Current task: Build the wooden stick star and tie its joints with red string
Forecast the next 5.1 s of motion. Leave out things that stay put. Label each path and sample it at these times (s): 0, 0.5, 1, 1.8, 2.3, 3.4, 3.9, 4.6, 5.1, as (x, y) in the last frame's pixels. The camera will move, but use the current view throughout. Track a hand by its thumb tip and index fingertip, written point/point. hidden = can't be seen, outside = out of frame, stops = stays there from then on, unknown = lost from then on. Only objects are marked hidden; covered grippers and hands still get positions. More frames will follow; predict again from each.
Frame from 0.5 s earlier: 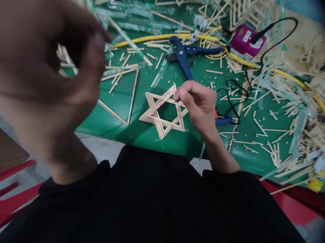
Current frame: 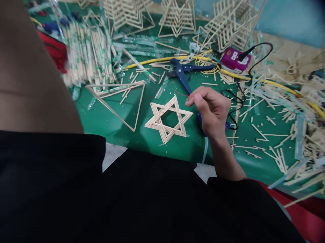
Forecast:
thin red string: (182, 97) (178, 107) (188, 117) (182, 107) (179, 105) (178, 130) (184, 132) (185, 129) (181, 122)
right hand: (194, 93)/(187, 107) (183, 98)/(179, 113) (194, 115)/(188, 123) (190, 101)/(186, 110) (182, 101)/(181, 109) (177, 140)/(181, 106) (185, 132)/(187, 140) (180, 134)/(181, 115) (185, 126)/(182, 129)

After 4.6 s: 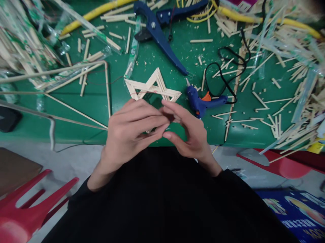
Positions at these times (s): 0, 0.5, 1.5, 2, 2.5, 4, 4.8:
thin red string: (168, 126) (164, 112) (161, 113) (163, 112) (163, 112) (164, 107) (164, 107)
left hand: (168, 125)/(170, 127) (154, 106)/(157, 105) (155, 103)/(151, 112) (161, 104)/(154, 111) (159, 102)/(152, 114) (162, 106)/(161, 110) (164, 108)/(161, 110)
right hand: (162, 133)/(159, 107) (171, 115)/(168, 120) (168, 113)/(167, 123) (167, 111)/(165, 120) (166, 113)/(165, 120) (169, 108)/(165, 108) (166, 104)/(161, 109)

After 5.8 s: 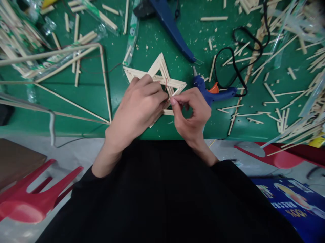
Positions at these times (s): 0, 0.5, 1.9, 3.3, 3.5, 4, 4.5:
left hand: (171, 101)/(163, 106) (173, 99)/(164, 106) (170, 94)/(171, 100) (169, 97)/(172, 102) (168, 97)/(171, 102) (162, 94)/(167, 103) (157, 99)/(167, 105)

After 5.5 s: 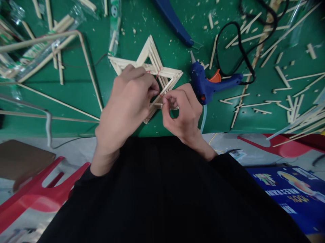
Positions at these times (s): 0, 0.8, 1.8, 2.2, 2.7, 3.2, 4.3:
left hand: (151, 88)/(161, 96) (148, 90)/(159, 98) (150, 93)/(159, 102) (149, 94)/(157, 101) (154, 97)/(153, 102) (150, 95)/(156, 101) (152, 86)/(162, 87)

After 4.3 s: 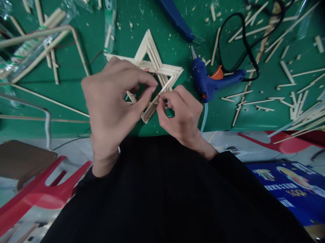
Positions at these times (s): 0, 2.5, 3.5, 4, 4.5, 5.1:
thin red string: (157, 92) (144, 84) (141, 85) stops
blue hot glue gun: (210, 80) (210, 80) (225, 76) (209, 116) (198, 116) (195, 117)
right hand: (164, 96)/(159, 104) (167, 101)/(164, 99) (223, 82)/(225, 78) (191, 122)/(206, 119) (184, 123)/(204, 120) (178, 125)/(202, 120)

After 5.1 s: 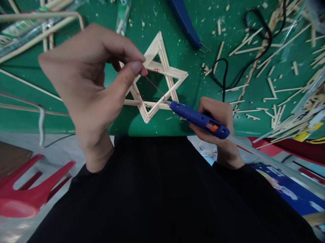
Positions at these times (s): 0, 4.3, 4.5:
thin red string: (155, 86) (158, 93) (158, 100)
blue hot glue gun: (200, 119) (230, 81) (227, 79)
left hand: (139, 64)/(151, 55) (145, 92)/(147, 79) (143, 98)/(148, 88)
right hand: (182, 127)/(204, 123) (228, 99)/(237, 75) (228, 99)/(233, 72)

